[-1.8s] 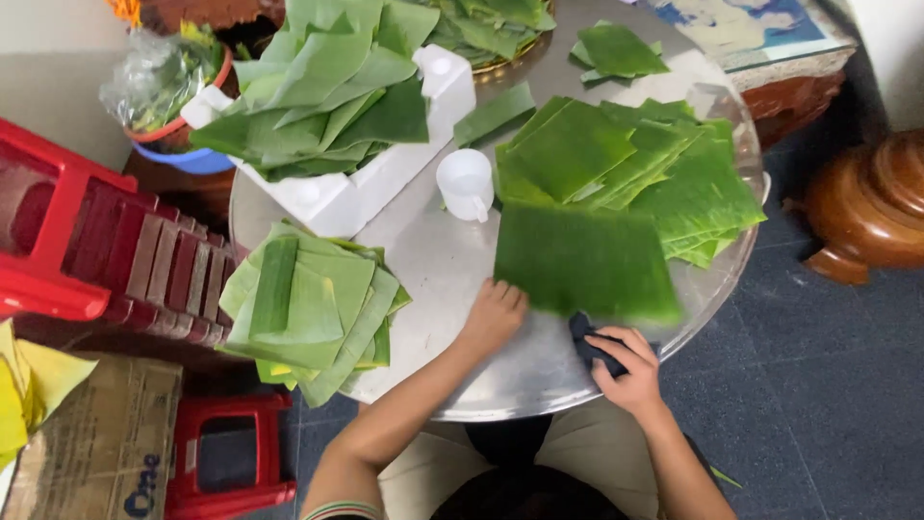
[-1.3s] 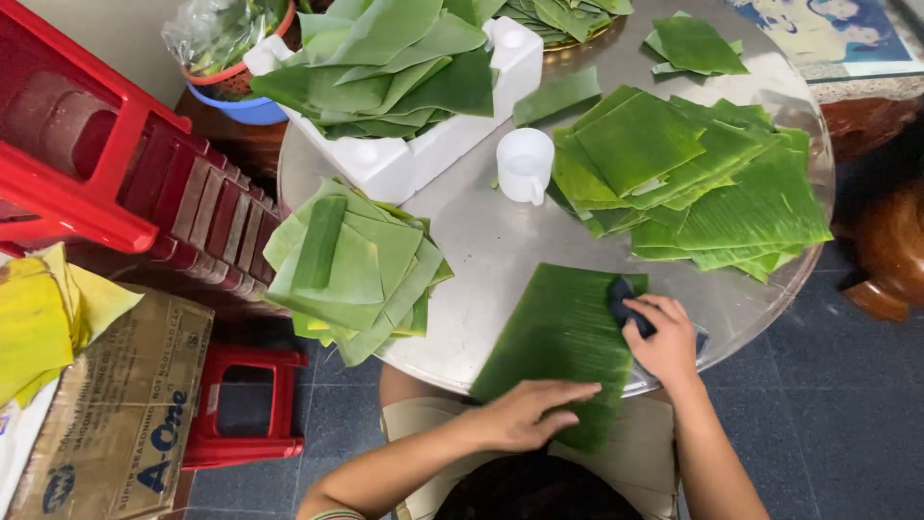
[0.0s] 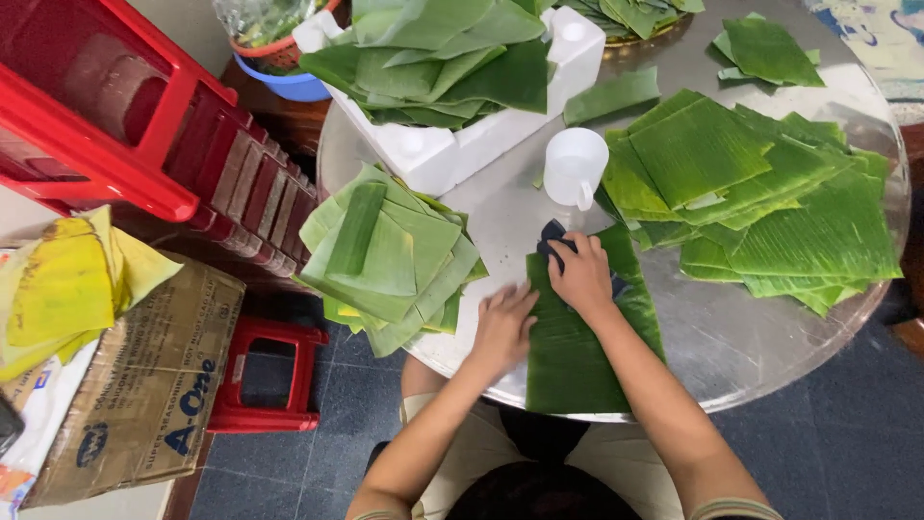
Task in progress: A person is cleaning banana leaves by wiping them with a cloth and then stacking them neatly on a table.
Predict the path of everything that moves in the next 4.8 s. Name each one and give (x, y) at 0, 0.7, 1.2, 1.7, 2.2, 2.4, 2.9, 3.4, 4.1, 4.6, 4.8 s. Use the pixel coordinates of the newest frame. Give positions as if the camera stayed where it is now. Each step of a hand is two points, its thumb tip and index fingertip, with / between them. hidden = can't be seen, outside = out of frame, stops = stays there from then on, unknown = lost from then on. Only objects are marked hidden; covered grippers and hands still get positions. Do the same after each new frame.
dark blue wiping cloth: (557, 246) (545, 262) (546, 410) (543, 303) (538, 278) (619, 240) (576, 321) (504, 357) (694, 329) (780, 338) (732, 316)
large banana leaf piece: (589, 329) (592, 328) (596, 322) (592, 323) (569, 312) (571, 308) (581, 308) (582, 306) (588, 305) (597, 310) (584, 322)
left hand: (535, 319)/(539, 295) (517, 288)/(526, 240) (538, 303)/(540, 251) (528, 267)/(532, 260) (529, 252)/(524, 224) (529, 253)/(530, 231) (534, 270)/(539, 243) (532, 271)/(530, 236) (556, 229)/(558, 212) (610, 394)/(632, 389) (589, 408)/(583, 386)
right hand: (553, 255)/(550, 244) (541, 287)/(537, 269) (556, 421)/(543, 415) (545, 313)/(538, 307) (537, 291)/(532, 280) (609, 251)/(614, 237) (570, 337)/(563, 318) (497, 378)/(490, 364) (688, 339)/(694, 323) (783, 342)/(793, 331) (727, 334)/(734, 320)

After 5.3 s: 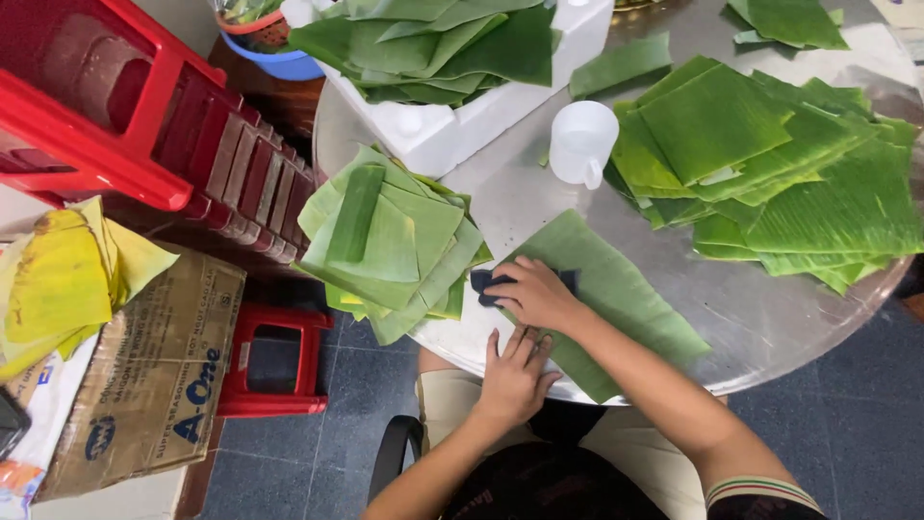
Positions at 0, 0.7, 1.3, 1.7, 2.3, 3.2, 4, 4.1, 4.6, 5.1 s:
dark blue wiping cloth: (498, 285) (509, 269) (510, 268) (524, 244) (516, 254) (585, 220) (512, 271) (547, 253) (596, 278) (625, 283)
left hand: (560, 375)/(549, 342) (508, 320)/(496, 298) (495, 307)/(477, 279) (479, 302)/(476, 280) (475, 302)/(476, 285) (474, 301)/(476, 288) (475, 305)/(478, 290) (475, 304)/(479, 290) (483, 300)/(479, 288) (514, 300)/(508, 279)
right hand: (499, 297)/(487, 293) (511, 286)/(502, 274) (504, 292)/(487, 279) (525, 263)/(512, 247) (516, 271)/(502, 255) (571, 228)/(566, 215) (511, 286)/(504, 272) (540, 272)/(535, 257) (594, 299)/(585, 282) (619, 304)/(616, 287)

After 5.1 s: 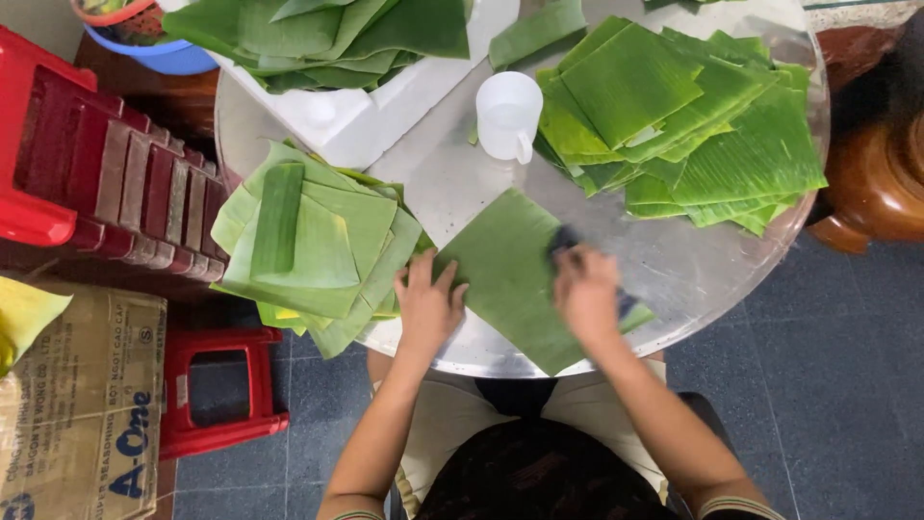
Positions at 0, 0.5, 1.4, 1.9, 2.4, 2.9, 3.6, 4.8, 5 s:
dark blue wiping cloth: (569, 253) (545, 302) (671, 301) (667, 295) (669, 301) (669, 301) (669, 298) (669, 298) (651, 300)
large banana leaf piece: (537, 282) (545, 281) (552, 284) outside outside stops
curling banana leaf piece: (630, 84) (630, 84) (630, 84) (630, 84) (630, 84) (620, 90) (542, 229) (517, 307) (529, 297)
left hand: (463, 287)/(454, 266) (464, 278)/(453, 245) (463, 259)/(469, 248) (283, 40)/(255, 20) (524, 123)/(525, 101) (606, 155)/(605, 133) (465, 188)/(478, 179) (492, 342)/(475, 322) (494, 329)/(490, 320)
right hand: (566, 275)/(560, 258) (542, 322)/(530, 307) (668, 314)/(674, 291) (662, 307)/(669, 288) (664, 313)/(670, 294) (661, 313)/(670, 294) (663, 311)/(670, 297) (664, 309)/(670, 295) (647, 309)/(651, 296)

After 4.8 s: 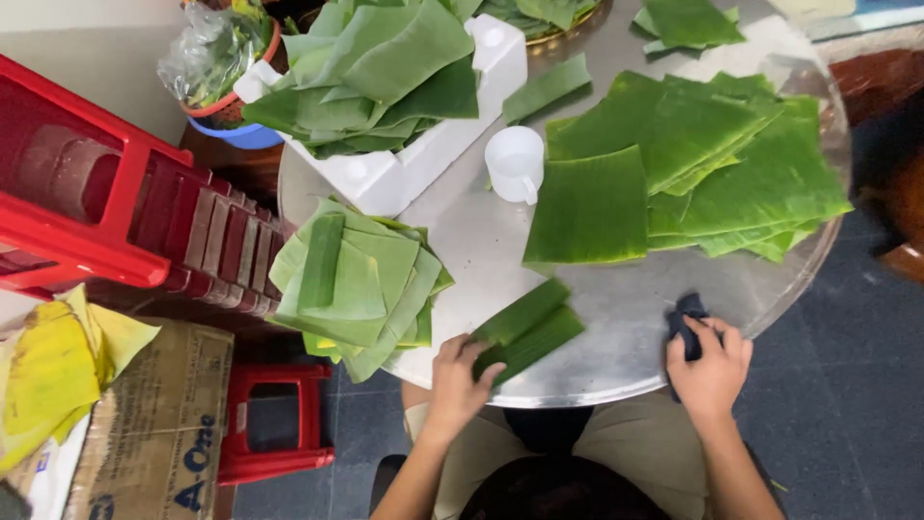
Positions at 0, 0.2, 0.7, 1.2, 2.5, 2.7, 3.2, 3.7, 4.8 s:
dark blue wiping cloth: (687, 324) (667, 326) (536, 327) (507, 267) (482, 254) (513, 225) (514, 244) (495, 275) (488, 298)
curling banana leaf piece: (525, 331) (537, 322) (534, 340) (525, 305) (527, 318) (525, 320) (527, 318) (528, 318) (522, 324)
left hand: (505, 366)/(489, 346) (507, 352)/(504, 345) (521, 402)/(507, 333) (558, 410)/(558, 364) (487, 319)/(475, 289) (490, 319)/(477, 290) (487, 318)/(475, 289) (485, 318)/(473, 295) (444, 290)/(460, 242)
right hand: (683, 335)/(687, 321) (664, 336)/(666, 321) (537, 337)/(526, 328) (506, 276)/(492, 265) (475, 266)/(469, 257) (501, 241)/(498, 225) (510, 263)/(505, 249) (491, 299)/(479, 282) (484, 317)/(467, 293)

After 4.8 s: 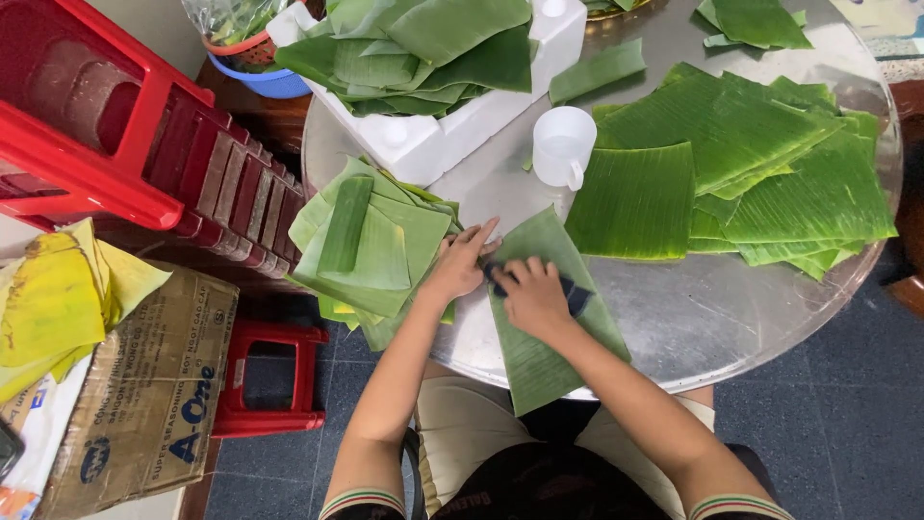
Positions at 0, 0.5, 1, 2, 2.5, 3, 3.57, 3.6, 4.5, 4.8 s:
dark blue wiping cloth: (517, 282) (523, 297) (554, 263) (539, 268) (542, 296) (574, 264) (572, 288) (591, 273) (600, 334) (587, 307)
curling banana leaf piece: (554, 312) (557, 313) (560, 312) (568, 294) (571, 299) (575, 305) (573, 301) (573, 302) (573, 300) (568, 296)
left hand: (474, 268)/(497, 220) (493, 271)/(504, 258) (504, 283)/(514, 262) (502, 294)/(508, 261) (501, 298)/(509, 264) (514, 307)/(536, 255) (514, 305)/(536, 255) (514, 306)/(535, 254) (560, 350)/(556, 327) (590, 398)/(583, 381)
right hand: (511, 300)/(495, 274) (513, 309)/(499, 295) (552, 276)/(543, 253) (534, 285)/(518, 263) (549, 311)/(525, 296) (569, 283)/(559, 264) (575, 307)/(559, 289) (588, 289)/(575, 269) (613, 353)/(597, 332) (598, 328)/(569, 309)

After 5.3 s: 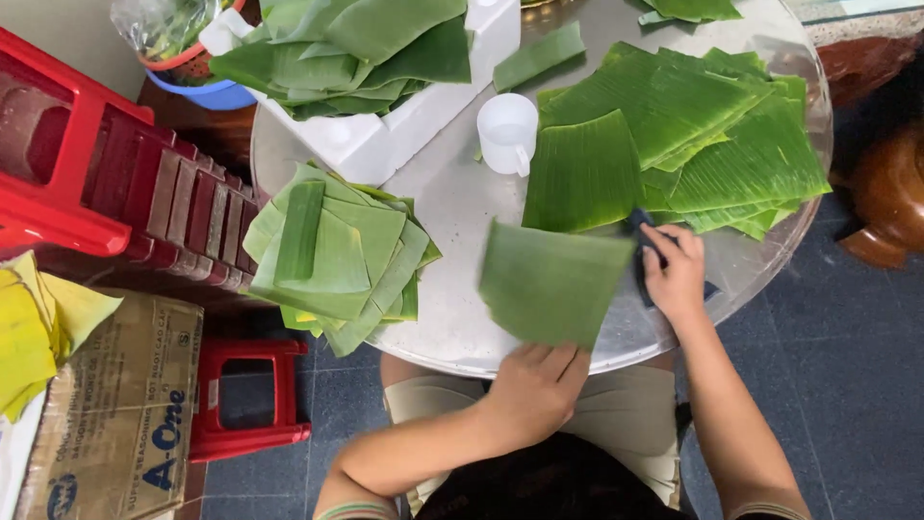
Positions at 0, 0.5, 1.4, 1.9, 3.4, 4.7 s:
dark blue wiping cloth: (645, 238) (670, 242) (454, 289) (547, 242) (633, 279) (621, 286)
curling banana leaf piece: (553, 283) (526, 263) (512, 258) (500, 260) (442, 37) (442, 37)
square banana leaf piece: (583, 173) (583, 173) (583, 173) (583, 173) (583, 173) (562, 292)
left hand: (558, 403)/(582, 358) (430, 275)/(433, 272) (418, 291)/(412, 294) (412, 292)/(412, 298) (467, 151)/(414, 122) (519, 343)/(532, 293)
right hand: (649, 246)/(644, 225) (672, 244)/(675, 222) (456, 304)/(438, 300) (547, 261)/(531, 245) (635, 293)/(625, 275) (620, 283)/(619, 266)

